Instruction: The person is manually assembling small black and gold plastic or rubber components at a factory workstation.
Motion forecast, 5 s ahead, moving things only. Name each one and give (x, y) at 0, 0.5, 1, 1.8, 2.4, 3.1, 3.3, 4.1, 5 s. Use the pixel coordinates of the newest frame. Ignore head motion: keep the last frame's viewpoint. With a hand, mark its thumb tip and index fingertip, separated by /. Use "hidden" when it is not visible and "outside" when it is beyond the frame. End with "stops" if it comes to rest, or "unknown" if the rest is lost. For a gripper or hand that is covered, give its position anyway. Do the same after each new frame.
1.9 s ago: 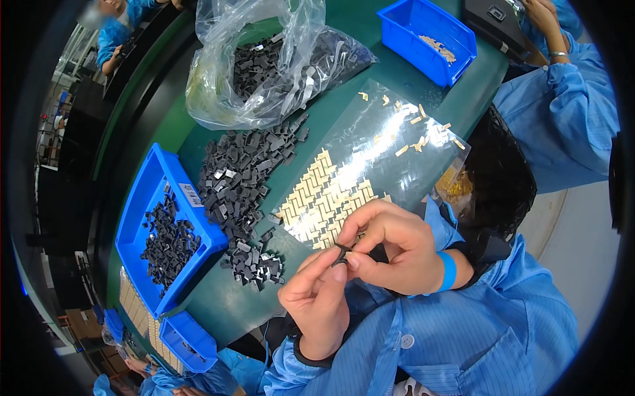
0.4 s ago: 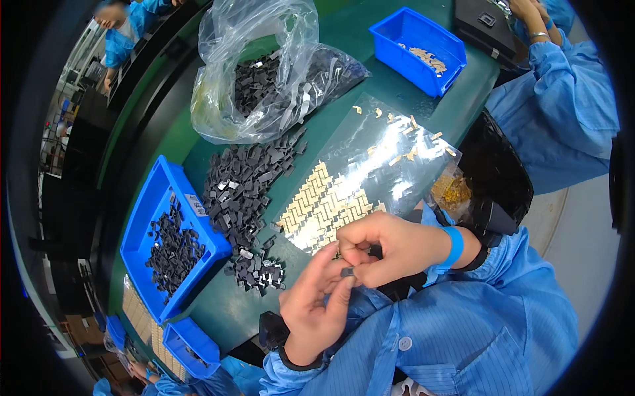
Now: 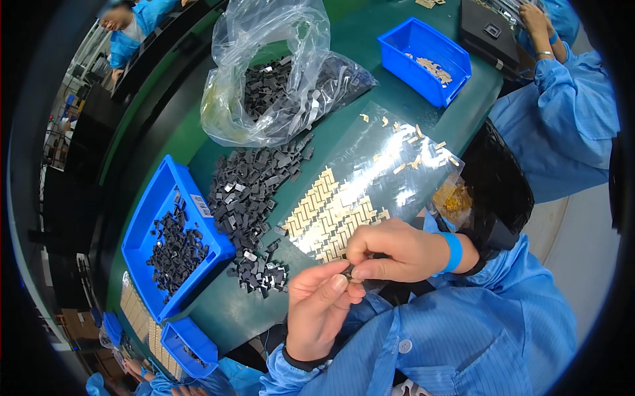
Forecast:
small black plastic piece: (348, 272) (173, 297) hidden hidden hidden hidden hidden hidden hidden
left hand: (330, 282)/(340, 259) (174, 311)/(164, 300) (358, 368)/(385, 373) (361, 309)/(360, 280) (371, 281)/(375, 264) (352, 287)/(371, 282) (343, 320)/(365, 335) (355, 294)/(355, 282) (354, 286)/(360, 280)
right hand: (355, 283)/(360, 269) (393, 257)/(408, 245) (401, 264)/(398, 254) (390, 274)/(382, 263) (379, 276)/(373, 261) (376, 232)/(375, 227) (375, 266)/(370, 262) (372, 290)/(364, 277) (374, 281)/(362, 271)

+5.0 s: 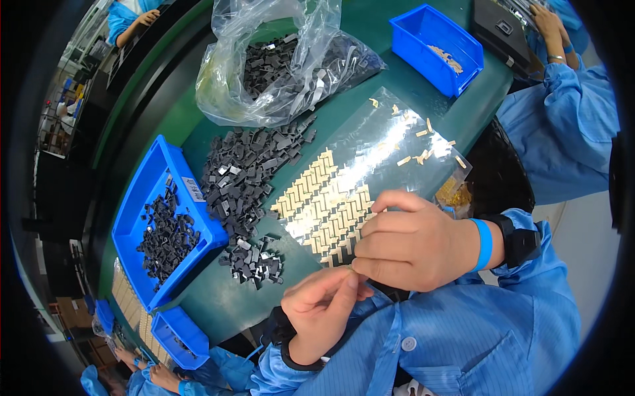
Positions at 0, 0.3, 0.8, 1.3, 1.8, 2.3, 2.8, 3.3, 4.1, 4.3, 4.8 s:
thin black adhesive strip with tan backing: (354, 270) (361, 276) (336, 255) (338, 256) (341, 265) (333, 256) (329, 254) (337, 271) (348, 297) (349, 308) (351, 364)
left hand: (354, 280)/(360, 274) (352, 285)/(359, 279) (333, 272)/(346, 263) (340, 271)/(349, 259) (330, 272)/(334, 258) (328, 272)/(333, 261) (329, 269)/(334, 262) (297, 303)/(287, 293) (338, 303)/(326, 297) (328, 290)/(290, 274) (278, 242)/(271, 228)
right hand: (377, 276)/(364, 266) (371, 273)/(365, 266) (405, 183)/(400, 173) (357, 268)/(355, 258) (355, 267)/(354, 260) (346, 266)/(338, 259) (346, 268)/(338, 259) (419, 159)/(418, 160) (357, 298)/(360, 290) (346, 281)/(350, 275) outside/(374, 383)

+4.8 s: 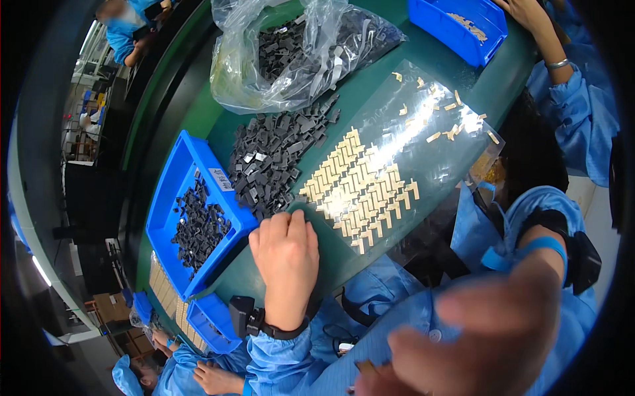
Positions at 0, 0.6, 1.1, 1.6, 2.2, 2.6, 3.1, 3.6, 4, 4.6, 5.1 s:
small black plastic piece: hidden (290, 273) (372, 258) (381, 276) (371, 249) (373, 250) stops
thin black adhesive strip with tan backing: (365, 367) (378, 294) (383, 255) (388, 279) (377, 242) (378, 242) (378, 246) stops
left hand: (308, 230)/(300, 216) (290, 283)/(283, 266) (366, 277)/(369, 244) (368, 281)/(375, 257) (372, 265)/(362, 238) (375, 265)/(364, 237) (377, 268)/(368, 242) (374, 268)/(370, 245) (373, 270)/(370, 252) stops
right hand: outside/(386, 389) (456, 303)/(461, 292) (387, 269)/(385, 251) (396, 290)/(392, 282) (384, 257)/(389, 249) (388, 255)/(393, 250) (386, 262)/(397, 256) (387, 264)/(398, 257) (386, 263)/(394, 258) (389, 261)/(394, 257) (383, 262)/(391, 255)

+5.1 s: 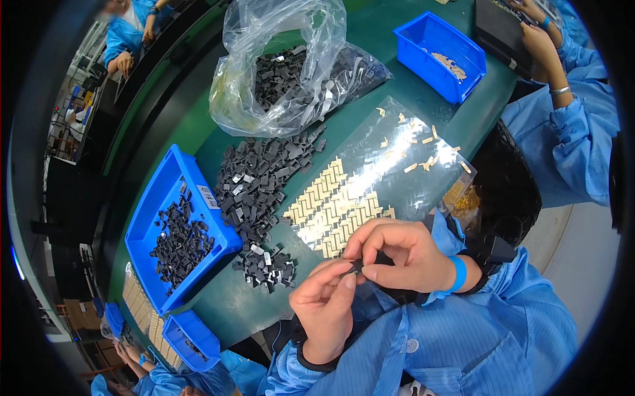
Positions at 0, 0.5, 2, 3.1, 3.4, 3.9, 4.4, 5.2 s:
thin black adhesive strip with tan backing: hidden hidden hidden (342, 266) hidden hidden hidden (348, 279)
left hand: (353, 283)/(349, 266) (350, 292)/(341, 275) (338, 286)/(346, 268) (347, 296)/(328, 261) (350, 282)/(320, 241) (354, 287)/(329, 249) (356, 285)/(330, 250) (347, 291)/(360, 281)
right hand: (363, 276)/(370, 271) (363, 283)/(360, 272) (356, 282)/(356, 269) (357, 278)/(356, 267) (355, 283)/(346, 271) (364, 283)/(354, 275) (364, 271)/(358, 259) (365, 297)/(361, 282)

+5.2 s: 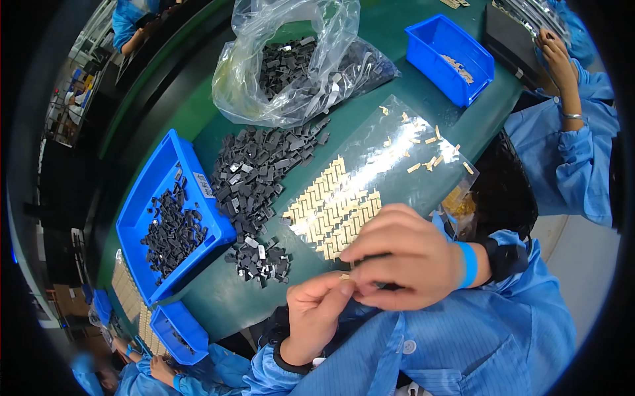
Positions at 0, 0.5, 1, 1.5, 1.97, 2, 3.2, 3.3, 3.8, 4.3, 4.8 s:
thin black adhesive strip with tan backing: (345, 277) (349, 278) (353, 276) (367, 278) (358, 283) (358, 283) (349, 269) (348, 270) (348, 262) (341, 259) (322, 271)
left hand: (343, 289)/(357, 280) (351, 288)/(357, 275) (356, 286)/(359, 277) (360, 287)/(366, 279) (352, 291)/(359, 284) (352, 292)/(359, 284) (346, 278)/(346, 263) (344, 277)/(345, 265) (336, 274)/(336, 262) (338, 274)/(341, 261) (316, 283)/(308, 271)
right hand: (362, 296)/(360, 281) (368, 286)/(367, 273) (373, 287)/(372, 273) (380, 283)/(378, 273) (377, 291)/(369, 279) (377, 291)/(369, 279) (362, 273)/(364, 265) (362, 273)/(365, 266) (364, 265)/(362, 259) (352, 271)/(348, 264) (426, 173)/(430, 171)

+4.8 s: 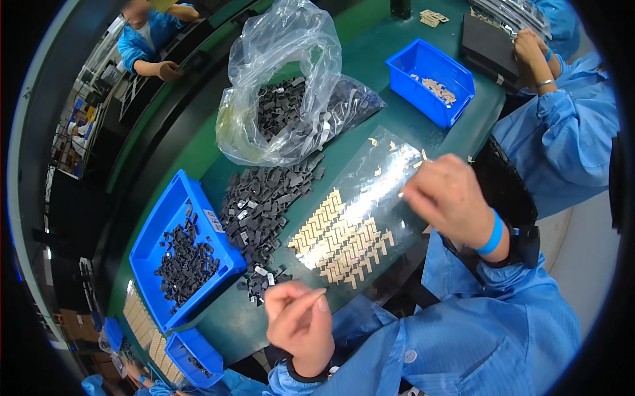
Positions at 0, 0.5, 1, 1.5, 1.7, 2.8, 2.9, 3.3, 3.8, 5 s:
small black plastic piece: hidden hidden hidden hidden hidden (335, 270) (318, 271) (336, 275) stops
thin black adhesive strip with tan backing: (324, 291) (353, 293) (355, 271) (356, 248) (357, 254) (341, 272) (351, 266) (347, 261) (341, 265) (342, 271)
left hand: (320, 302)/(312, 292) (339, 312)/(353, 308) (340, 293)/(325, 273) (296, 256)/(291, 247) (282, 261)/(281, 251) (332, 281)/(333, 260) (309, 281)/(316, 259) (332, 288)/(329, 260) (337, 292)/(328, 269) (337, 293)/(331, 273)
right hand: (412, 196)/(416, 193) (368, 295)/(365, 292) (370, 257)/(373, 255) (372, 252)/(373, 249) (372, 257)/(372, 253) (350, 285)/(345, 267) (357, 286)/(357, 266) (359, 273)/(354, 268) (355, 275)/(356, 275) (350, 282)/(357, 278)

